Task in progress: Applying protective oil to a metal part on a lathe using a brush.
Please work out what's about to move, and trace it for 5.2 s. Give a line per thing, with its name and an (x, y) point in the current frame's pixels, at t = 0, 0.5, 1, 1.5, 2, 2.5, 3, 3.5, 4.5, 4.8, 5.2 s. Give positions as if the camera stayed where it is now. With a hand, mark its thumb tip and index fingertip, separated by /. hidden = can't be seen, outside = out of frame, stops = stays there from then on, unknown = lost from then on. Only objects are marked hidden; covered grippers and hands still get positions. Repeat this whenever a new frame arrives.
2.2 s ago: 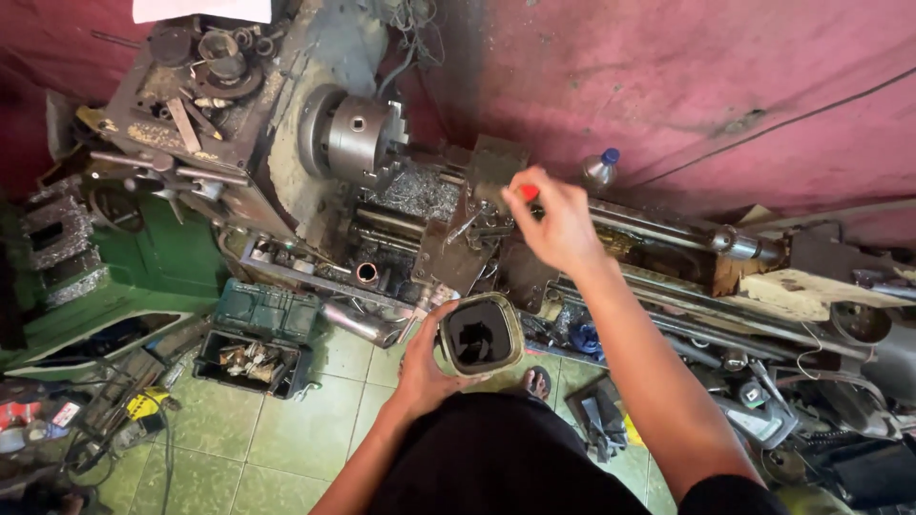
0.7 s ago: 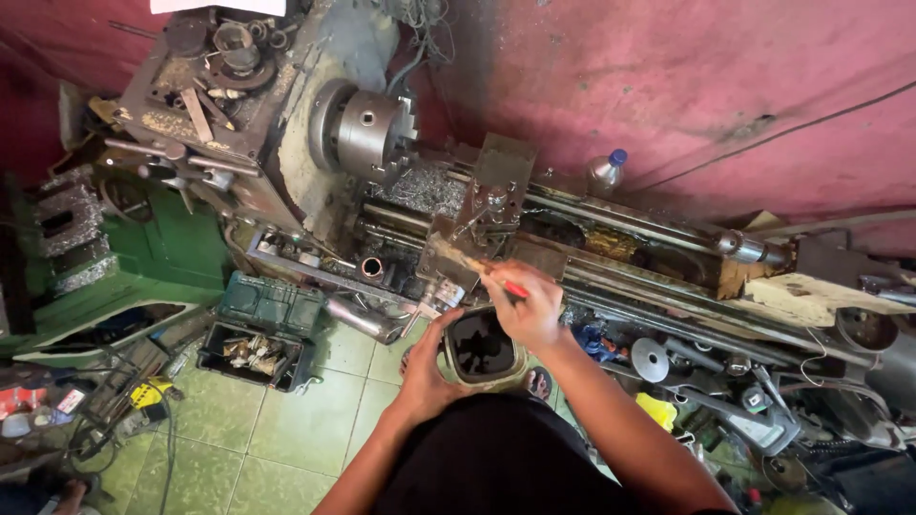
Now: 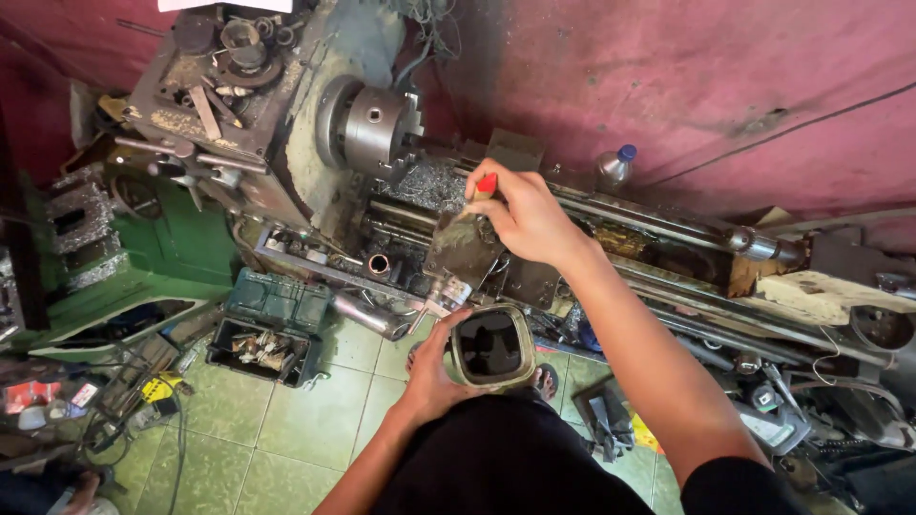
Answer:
paintbrush with red-tipped wooden handle: (478, 200) (481, 200) (563, 191) (555, 207) (551, 205) (573, 206) (568, 187) (565, 179) (576, 180) (569, 206) (564, 245)
right hand: (470, 202)/(475, 200) (476, 195)/(479, 186) (566, 191)/(571, 192) (572, 200)/(580, 203) (574, 200)/(582, 203) (590, 198)/(597, 199) (584, 182)/(589, 184) (564, 166)/(569, 166) (592, 173)/(603, 175) (584, 198)/(593, 203) (577, 242)/(585, 248)

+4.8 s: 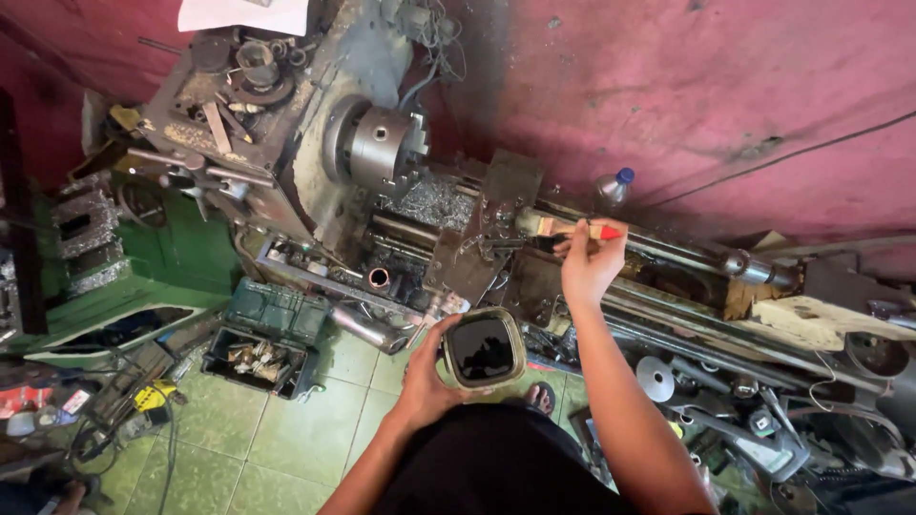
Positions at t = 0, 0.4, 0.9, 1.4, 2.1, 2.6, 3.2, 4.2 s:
paintbrush with red-tipped wooden handle: (568, 227) (563, 265) (522, 265) (514, 276) (553, 268) (555, 267) (543, 275) (513, 325)
square container of dark oil: (482, 349) (481, 347) (463, 359) (455, 361) (446, 371) (447, 372) (460, 363) (487, 319)
left hand: (489, 395)/(459, 316) (487, 391)/(459, 315) (469, 401)/(439, 325) (462, 403)/(431, 332) (455, 410)/(418, 339) (456, 412)/(419, 342) (465, 403)/(433, 329) (479, 367)/(460, 289)
right hand: (583, 220)/(592, 226) (575, 263)/(583, 270) (529, 275)/(532, 276) (520, 287)/(522, 287) (571, 266)/(580, 268) (574, 272)/(580, 275) (559, 274)/(565, 274) (523, 330)/(515, 332)

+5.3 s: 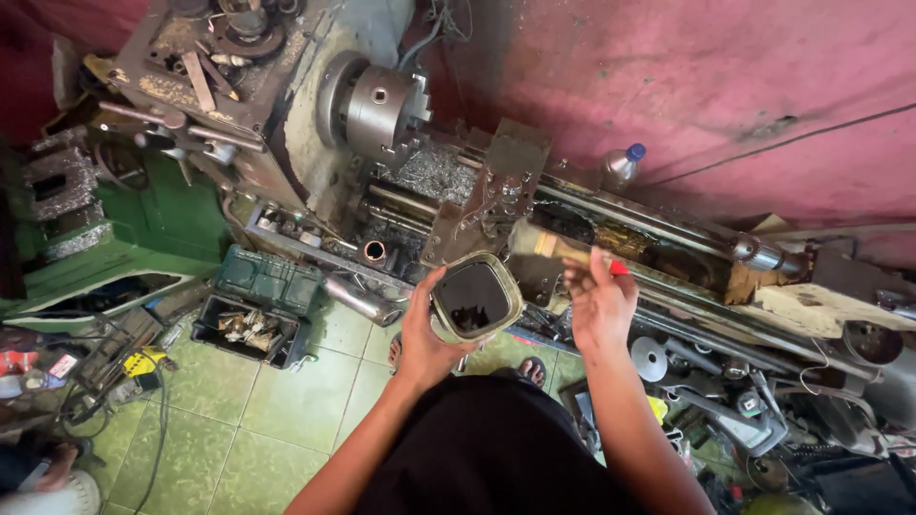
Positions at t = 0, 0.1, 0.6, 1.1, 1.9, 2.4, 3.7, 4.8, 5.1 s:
paintbrush with red-tipped wooden handle: (570, 252) (574, 233) (572, 235) (509, 236) (499, 252) (500, 248) (522, 227) (553, 155) (564, 167)
square container of dark oil: (475, 296) (474, 297) (466, 304) (462, 307) (435, 306) (439, 309) stops
left hand: (478, 340)/(443, 263) (477, 340)/(442, 264) (472, 348)/(434, 273) (473, 349)/(432, 276) (450, 346)/(401, 283) (450, 347)/(404, 281) stops
right hand: (597, 252)/(593, 256) (604, 233)/(600, 237) (598, 234)/(602, 239) (504, 247)/(508, 249) (494, 263)/(498, 265) (505, 258)/(500, 257) (539, 237)/(521, 245) (564, 138)/(566, 141) (583, 149)/(586, 153)

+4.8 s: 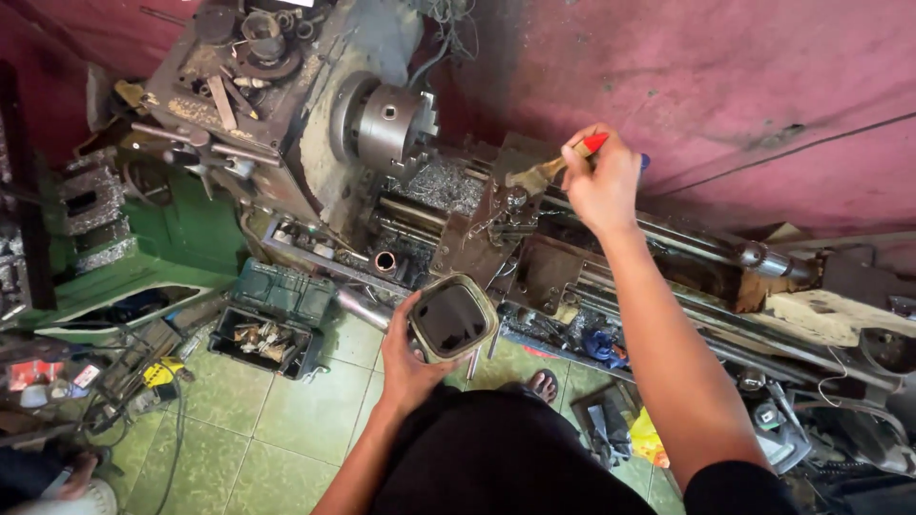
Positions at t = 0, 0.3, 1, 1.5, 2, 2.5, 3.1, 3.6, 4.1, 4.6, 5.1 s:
paintbrush with red-tipped wooden handle: (557, 163) (568, 175) (561, 161) (505, 165) (514, 189) (531, 288) (574, 200) (572, 203) (561, 203) (570, 198) (571, 198)
square container of dark oil: (452, 319) (453, 316) (453, 314) (452, 317) (454, 307) (471, 309) (467, 309) (468, 309) (471, 311) (476, 315) (467, 316)
left hand: (467, 359)/(419, 290) (463, 358)/(419, 288) (461, 358)/(421, 286) (464, 357)/(416, 288) (463, 350)/(420, 280) (475, 357)/(444, 280) (475, 350)/(438, 279) (478, 352)/(437, 281) (479, 354)/(439, 282) (482, 356)/(445, 283) (478, 357)/(437, 286)
right hand: (567, 147)/(570, 150) (587, 157)/(589, 161) (574, 150)/(583, 148) (498, 162)/(501, 161) (514, 190)/(517, 186) (542, 286)/(541, 284) (596, 190)/(599, 189) (595, 193)/(596, 193) (578, 192)/(580, 191) (578, 184)/(583, 185) (587, 191)/(591, 192)

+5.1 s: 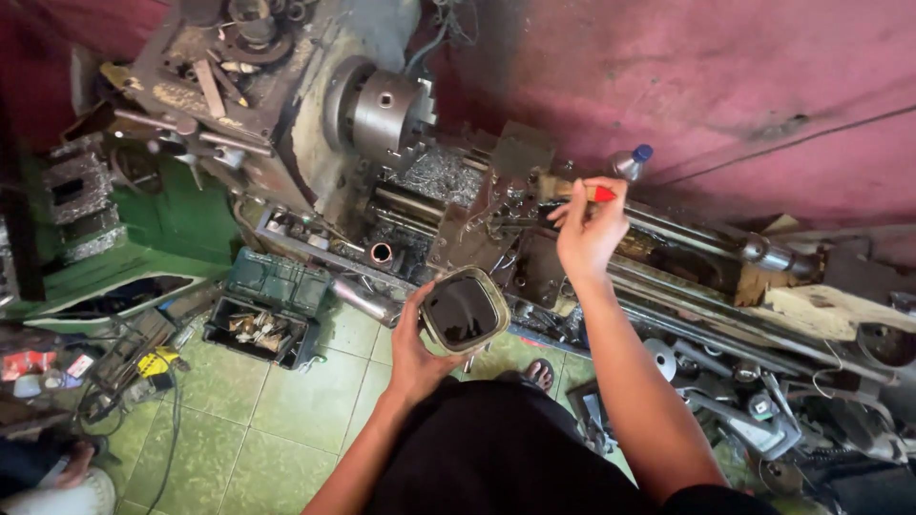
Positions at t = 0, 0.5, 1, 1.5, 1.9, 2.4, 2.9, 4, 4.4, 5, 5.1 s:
paintbrush with red-tipped wooden handle: (571, 190) (582, 157) (577, 223) (566, 224) (595, 244) (534, 258) (506, 263) (502, 238) (507, 235) (507, 175) (512, 177)
left hand: (475, 352)/(434, 279) (472, 354)/(440, 278) (472, 350)/(427, 279) (485, 350)/(446, 276) (477, 351)/(437, 278) (480, 352)/(442, 279) (475, 352)/(438, 279) (466, 359)/(436, 286) (469, 361)/(439, 288) (477, 358)/(450, 278) (479, 356)/(453, 277)
right hand: (587, 183)/(592, 184) (600, 149)/(605, 147) (594, 215)/(597, 216) (584, 224)/(592, 230) (610, 246)/(619, 244) (556, 272)/(541, 277) (527, 274)/(508, 280) (507, 250)/(492, 254) (521, 251)/(503, 251) (517, 172)/(509, 178) (522, 172)/(514, 179)

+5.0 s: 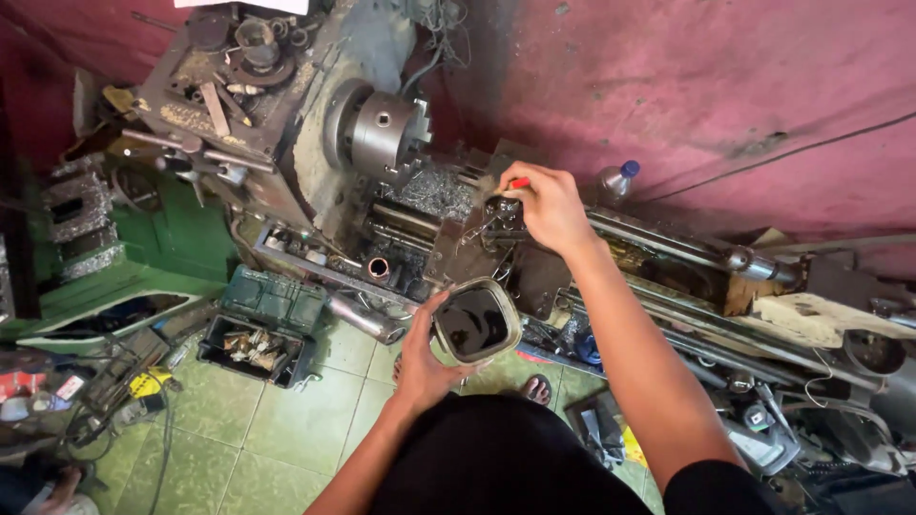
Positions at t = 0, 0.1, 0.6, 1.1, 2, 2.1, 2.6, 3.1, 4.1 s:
paintbrush with red-tipped wooden handle: (502, 189) (507, 191) (533, 294) (583, 259) (515, 161) (508, 168) (500, 178) (520, 168) (465, 201)
square container of dark oil: (475, 322) (479, 321) (500, 310) (487, 306) (470, 314) (472, 312) (474, 317) stops
left hand: (475, 368)/(448, 289) (477, 366)/(451, 288) (491, 359)/(475, 278) (479, 351)/(460, 275) (470, 359)/(440, 283) (470, 361)/(443, 282) (470, 369)/(446, 288) stops
right hand: (511, 186)/(504, 192) (516, 186)/(509, 193) (539, 298)/(534, 296) (619, 243)/(612, 245) (522, 154)/(515, 158) (518, 166)/(512, 167) (508, 175)/(500, 174) (521, 165)/(517, 161) (465, 203)/(470, 203)

